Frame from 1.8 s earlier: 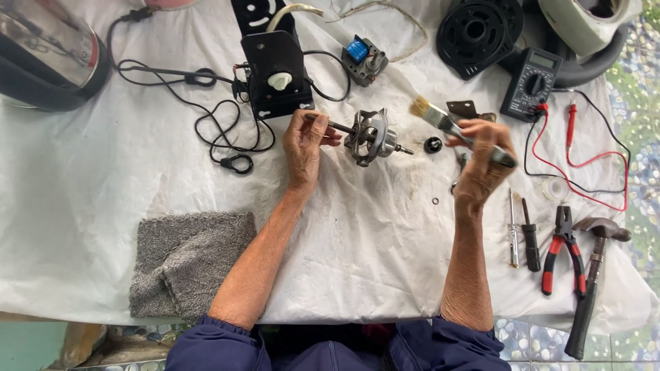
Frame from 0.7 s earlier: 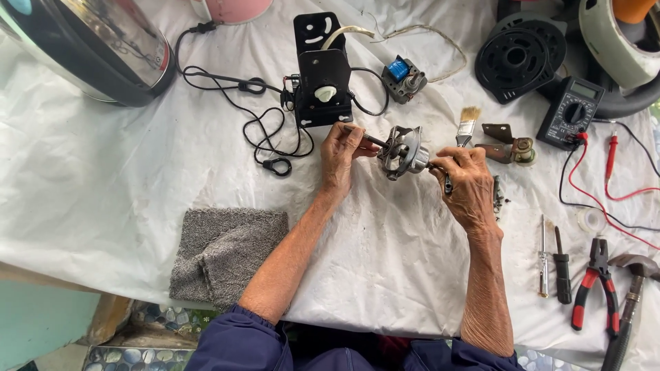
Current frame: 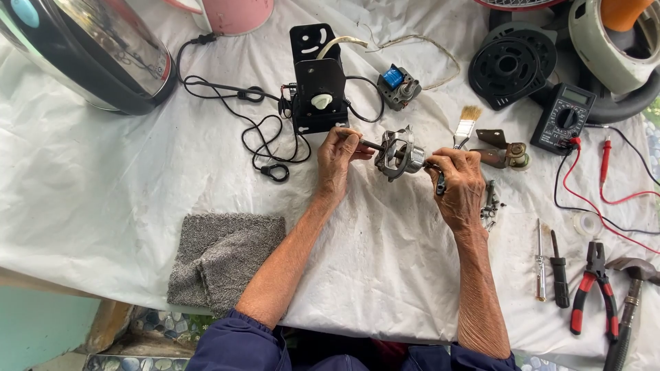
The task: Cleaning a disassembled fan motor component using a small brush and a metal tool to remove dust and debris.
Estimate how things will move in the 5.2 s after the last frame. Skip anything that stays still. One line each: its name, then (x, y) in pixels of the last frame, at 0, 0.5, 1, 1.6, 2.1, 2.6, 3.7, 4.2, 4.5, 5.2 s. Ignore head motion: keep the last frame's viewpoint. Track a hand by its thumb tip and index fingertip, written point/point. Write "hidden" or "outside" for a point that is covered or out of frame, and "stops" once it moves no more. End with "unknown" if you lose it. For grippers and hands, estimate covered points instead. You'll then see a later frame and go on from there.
metal fan motor housing with shaft: (398, 154) (397, 150) (397, 152) (397, 152) (398, 154) (401, 153) (399, 156) (397, 166) stops
small paintbrush with gray handle: (458, 147) (468, 146) (493, 159) (486, 169) (480, 166) (464, 184) (454, 190) (503, 189) (486, 181) (488, 179)
right hand: (427, 166)/(428, 164) (457, 153)/(457, 138) (537, 159)/(503, 162) (519, 149)/(491, 165) (497, 149)/(481, 157) (447, 162)/(445, 153) (427, 169)/(432, 167) (536, 177)/(486, 174) (534, 167)/(482, 173) (518, 158)/(481, 175)

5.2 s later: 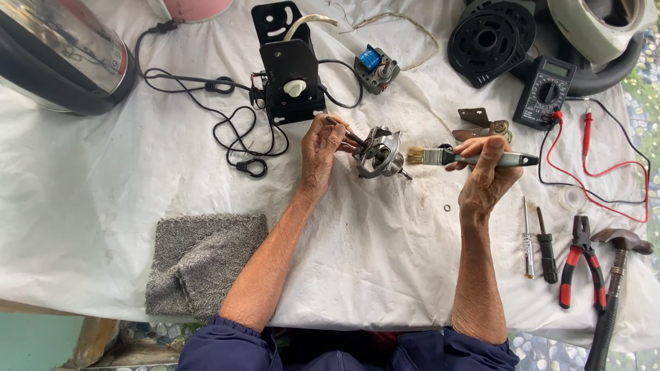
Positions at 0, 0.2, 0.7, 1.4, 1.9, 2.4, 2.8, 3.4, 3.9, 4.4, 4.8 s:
small paintbrush with gray handle: (470, 159) (459, 160) (455, 160) (445, 159) (464, 158) (461, 158) (453, 159) (435, 163) (417, 172) (425, 160) (439, 153)
left hand: (341, 124)/(345, 125) (345, 125)/(346, 126) (350, 128)/(349, 126) (352, 128)/(350, 127) (350, 130)/(347, 130) (352, 128)/(350, 126) (351, 127)/(350, 126) (354, 129)/(350, 129) (352, 130)/(348, 131) (344, 127)/(344, 127) (351, 129)/(351, 128)
right hand: (499, 136)/(464, 156) (479, 132)/(450, 157) (468, 127)/(448, 154) (469, 136)/(444, 156) (491, 131)/(465, 152) (483, 129)/(460, 155) (462, 129)/(447, 156) (419, 158)/(414, 158) (399, 181)/(403, 174) (406, 163)/(416, 157) (416, 149)/(422, 148)

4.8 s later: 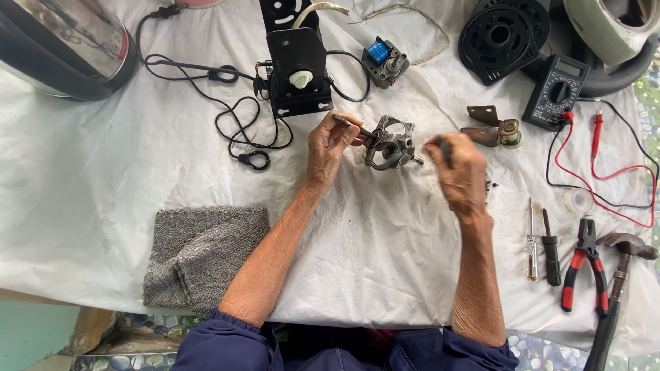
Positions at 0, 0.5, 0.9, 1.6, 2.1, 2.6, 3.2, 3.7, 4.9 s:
small paintbrush with gray handle: (447, 150) (483, 155) (480, 154) (473, 147) (470, 152) (476, 155) (481, 152) (481, 168) (432, 158)
right hand: (424, 146)/(430, 145) (531, 135)/(481, 151) (507, 133)/(473, 152) (503, 139)/(477, 145) (501, 137)/(468, 148) (503, 140)/(469, 153) (527, 146)/(485, 152) (469, 146)/(461, 166) (412, 164)/(422, 154)

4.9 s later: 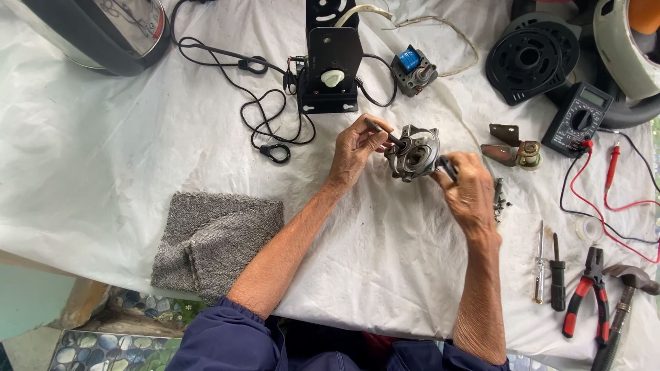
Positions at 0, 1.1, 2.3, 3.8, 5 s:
small paintbrush with gray handle: (452, 171) (470, 178) (495, 175) (491, 167) (495, 182)
right hand: (431, 175)/(442, 166) (497, 171)/(458, 182) (510, 148)/(484, 172) (518, 152)/(489, 162) (543, 161)/(499, 184)

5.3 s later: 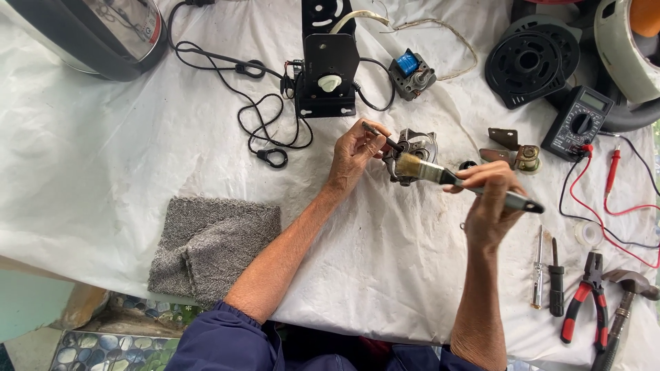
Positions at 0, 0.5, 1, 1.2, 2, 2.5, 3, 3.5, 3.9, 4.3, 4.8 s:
small paintbrush with gray handle: (467, 185) (448, 185) (513, 211) (471, 176) (451, 174) (532, 197) (508, 193) (509, 191) (490, 181) (471, 182) (452, 182)
right hand: (500, 174)/(464, 190) (456, 181)/(441, 188) (509, 186)/(489, 190) (457, 165)/(455, 164) (434, 172)/(445, 168) (598, 200)/(538, 191) (548, 189)/(506, 196) (550, 185)/(509, 186) (526, 183)/(491, 184) (494, 184)/(466, 185) (462, 181)/(444, 183)

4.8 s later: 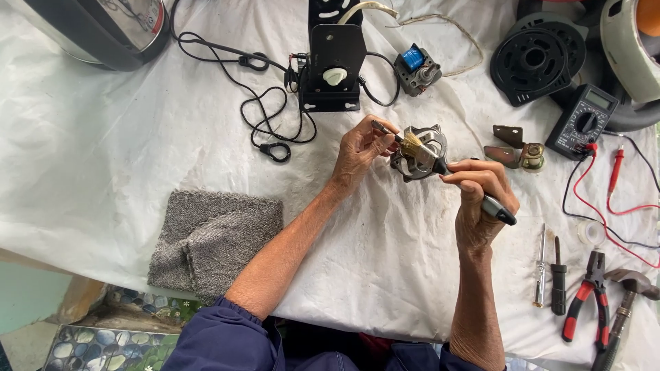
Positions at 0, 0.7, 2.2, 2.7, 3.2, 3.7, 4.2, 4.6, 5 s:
small paintbrush with gray handle: (458, 178) (491, 178) (502, 180) (500, 180) (496, 177) (497, 178) (517, 177) (512, 199) (472, 200)
right hand: (468, 178)/(449, 180) (517, 178)/(482, 181) (527, 163)/(499, 174) (524, 156)/(493, 174) (518, 154)/(489, 172) (517, 156)/(493, 170) (558, 169)/(521, 174) (527, 171)/(503, 181) (441, 175)/(444, 167)

